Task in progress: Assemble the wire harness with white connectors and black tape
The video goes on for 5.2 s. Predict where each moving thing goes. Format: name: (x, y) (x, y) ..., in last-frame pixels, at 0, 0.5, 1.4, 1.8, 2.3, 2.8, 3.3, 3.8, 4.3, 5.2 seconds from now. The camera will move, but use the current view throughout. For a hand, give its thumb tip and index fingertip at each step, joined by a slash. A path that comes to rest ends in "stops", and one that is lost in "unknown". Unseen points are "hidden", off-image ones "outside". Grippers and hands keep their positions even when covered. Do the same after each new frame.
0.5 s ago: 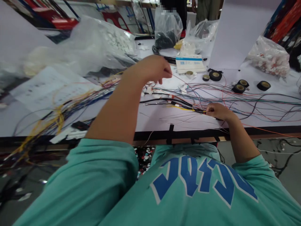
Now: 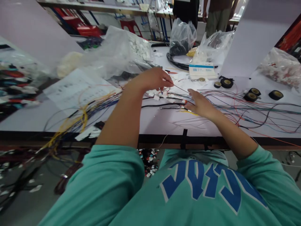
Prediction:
white connector with attached colored wires: (165, 94) (163, 92) (160, 88) (163, 91) (164, 92) (166, 93) (168, 94) (170, 95) (163, 89) (162, 95)
thin reddish-brown wire: (182, 90) (176, 93) (176, 96) (175, 98) (175, 99) (175, 101) (175, 100) (175, 99) hidden hidden
right hand: (186, 106)/(186, 94) (172, 93)/(172, 97) (173, 95)/(174, 98) (174, 95)/(176, 102) (176, 97)/(177, 104) (175, 98)/(175, 105) (173, 99)/(173, 105) (174, 99)/(174, 103) (176, 97)/(178, 96) (193, 112)/(197, 112)

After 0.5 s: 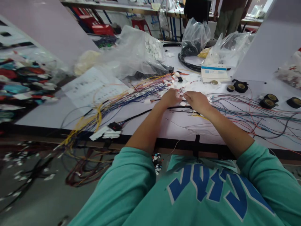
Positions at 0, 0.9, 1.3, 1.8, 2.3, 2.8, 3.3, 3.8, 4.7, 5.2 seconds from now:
white connector with attached colored wires: (177, 96) (175, 91) (178, 94) (179, 95) (182, 97) (183, 98) (186, 99) (178, 93) (174, 98) (176, 99)
thin reddish-brown wire: (189, 96) (190, 100) (190, 102) (190, 103) (189, 105) (188, 104) (189, 103) hidden hidden hidden
right hand: (185, 96)/(184, 99) (188, 99)/(187, 102) (190, 100)/(190, 106) (191, 102)/(191, 108) (190, 103)/(188, 109) (188, 103)/(186, 108) (188, 103)/(187, 107) (192, 101)/(193, 99) (204, 116)/(207, 115) (206, 116)/(203, 116)

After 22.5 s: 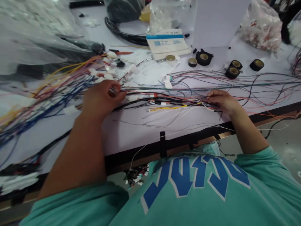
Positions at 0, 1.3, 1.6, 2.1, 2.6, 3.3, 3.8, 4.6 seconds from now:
white connector with attached colored wires: (114, 91) (119, 89) (122, 86) (99, 79) (103, 83) (109, 86) (112, 88) (119, 87)
thin pinkish wire: (208, 96) hidden (246, 85) (109, 73) (121, 92) (135, 97) (136, 95) (140, 93)
left hand: (125, 92)/(121, 89) (126, 90)/(122, 85) (128, 92)/(125, 85) (110, 83)/(110, 76) (101, 81)/(116, 71) (116, 91)/(123, 78) (121, 98)/(128, 81) (124, 96)/(133, 82)

